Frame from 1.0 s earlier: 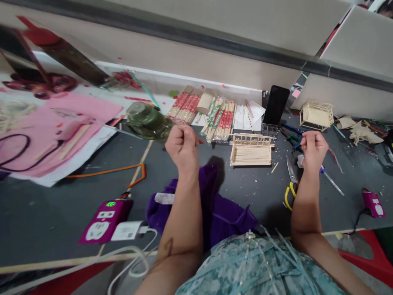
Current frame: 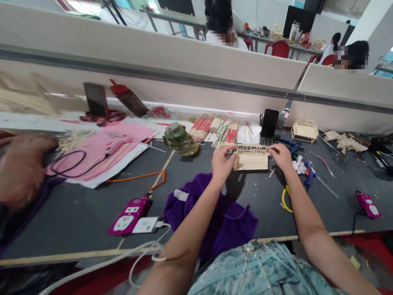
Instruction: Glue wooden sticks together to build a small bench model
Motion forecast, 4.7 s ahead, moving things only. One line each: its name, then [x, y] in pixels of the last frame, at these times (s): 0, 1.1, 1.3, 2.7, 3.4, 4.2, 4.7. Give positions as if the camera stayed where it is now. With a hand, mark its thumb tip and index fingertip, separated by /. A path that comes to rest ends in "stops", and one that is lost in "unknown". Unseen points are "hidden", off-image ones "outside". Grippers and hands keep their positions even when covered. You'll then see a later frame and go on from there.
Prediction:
left hand: [237, 154]/[237, 150] [240, 147]/[242, 146] [240, 147]/[242, 146] [216, 138]/[219, 144] [260, 192]/[260, 194] [225, 160]/[217, 151] [224, 148]/[225, 144]
right hand: [269, 151]/[267, 152] [262, 146]/[260, 147] [262, 146]/[260, 147] [283, 141]/[281, 141] [258, 176]/[247, 187] [275, 168]/[273, 164] [274, 159]/[271, 156]

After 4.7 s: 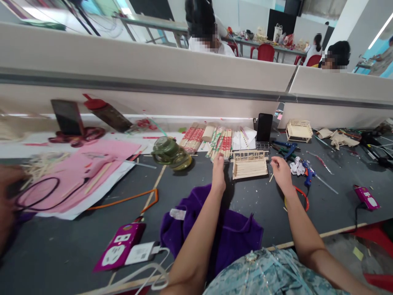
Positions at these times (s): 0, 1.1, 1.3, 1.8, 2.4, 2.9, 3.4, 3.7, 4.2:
left hand: [221, 156]/[221, 152] [226, 167]/[224, 167] [229, 169]/[228, 169] [235, 165]/[236, 170] [236, 167]/[236, 171] [236, 166]/[237, 171] [235, 166]/[236, 170] [228, 169]/[227, 171] [262, 197]/[263, 199]
right hand: [273, 163]/[270, 160] [271, 162]/[269, 166] [268, 164]/[266, 168] [266, 163]/[264, 169] [267, 163]/[265, 171] [266, 162]/[264, 170] [265, 163]/[263, 168] [275, 159]/[271, 163] [254, 183]/[250, 194]

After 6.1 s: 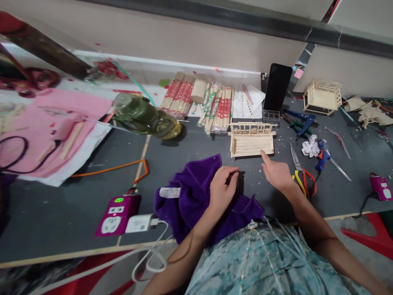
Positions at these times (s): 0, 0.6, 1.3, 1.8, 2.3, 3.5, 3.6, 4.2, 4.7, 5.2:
black smartphone: [277, 88] [277, 88] [277, 88] [277, 88] [277, 90] [285, 88] [282, 86] [276, 90] [276, 90] [290, 80]
left hand: [236, 173]/[239, 172] [230, 170]/[229, 164] [229, 143]/[228, 143] [238, 141]/[234, 140] [241, 144]/[235, 138] [238, 141]/[233, 137] [238, 141]/[233, 137] [223, 146]/[214, 136] [216, 146]/[210, 140] [220, 136]/[216, 129]
right hand: [264, 165]/[262, 152] [248, 169]/[246, 165] [286, 136]/[283, 135] [275, 114]/[281, 106] [275, 115]/[278, 105] [278, 116]/[279, 108] [276, 115]/[277, 106] [274, 113]/[275, 109] [283, 87]/[283, 90] [298, 78]/[293, 81]

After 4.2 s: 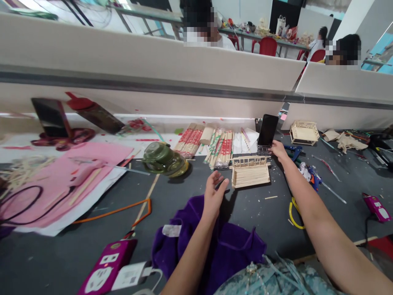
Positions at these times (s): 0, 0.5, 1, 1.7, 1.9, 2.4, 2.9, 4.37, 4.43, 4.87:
black smartphone: [267, 130] [267, 130] [276, 123] [268, 137] [265, 142] [263, 149] [267, 132] stops
left hand: [227, 179]/[218, 172] [221, 179]/[215, 174] [226, 169]/[223, 164] [255, 157]/[255, 153] [258, 162]/[260, 158] [255, 167]/[257, 161] [246, 159]/[248, 155] [228, 170]/[229, 168] [228, 170]/[229, 168] [231, 169]/[232, 168]
right hand: [268, 147]/[269, 144] [272, 127]/[272, 129] [282, 121]/[279, 123] [279, 129]/[261, 129] [277, 135]/[257, 136] [277, 139]/[261, 142] [275, 124]/[274, 125] [271, 121]/[270, 124] [271, 122]/[270, 124] [271, 125]/[270, 127]

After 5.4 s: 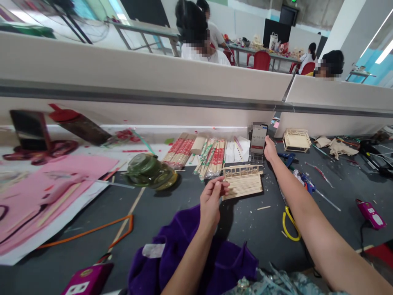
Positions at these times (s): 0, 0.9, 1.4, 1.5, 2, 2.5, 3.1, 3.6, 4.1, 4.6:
left hand: [222, 181]/[224, 179] [222, 183]/[225, 180] [218, 187]/[221, 184] [219, 187]/[221, 184] [218, 185]/[220, 183] [213, 181]/[216, 180] [218, 184]/[218, 182] [225, 191]/[225, 188] [223, 188]/[225, 187] [209, 188]/[210, 196]
right hand: [266, 133]/[261, 136] [270, 135]/[266, 140] [266, 145]/[265, 143] [265, 147]/[264, 145] [265, 146]/[263, 144] [265, 146]/[263, 143] [273, 153]/[272, 146] [266, 183]/[263, 176] [266, 187]/[263, 179] [264, 194]/[260, 196]

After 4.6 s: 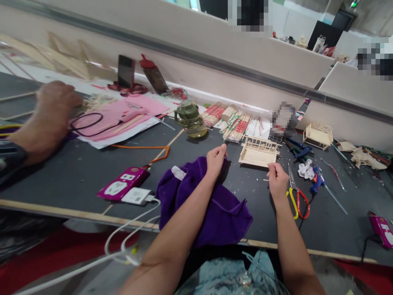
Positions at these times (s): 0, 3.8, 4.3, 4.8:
purple cloth: [206, 205] [226, 239] [237, 234] [212, 232]
left hand: [226, 146]/[225, 154] [183, 251]/[202, 224] [222, 233]/[241, 214] [189, 224]/[200, 206]
right hand: [272, 165]/[267, 168] [247, 219]/[243, 214] [253, 213]/[250, 202] [216, 239]/[225, 205]

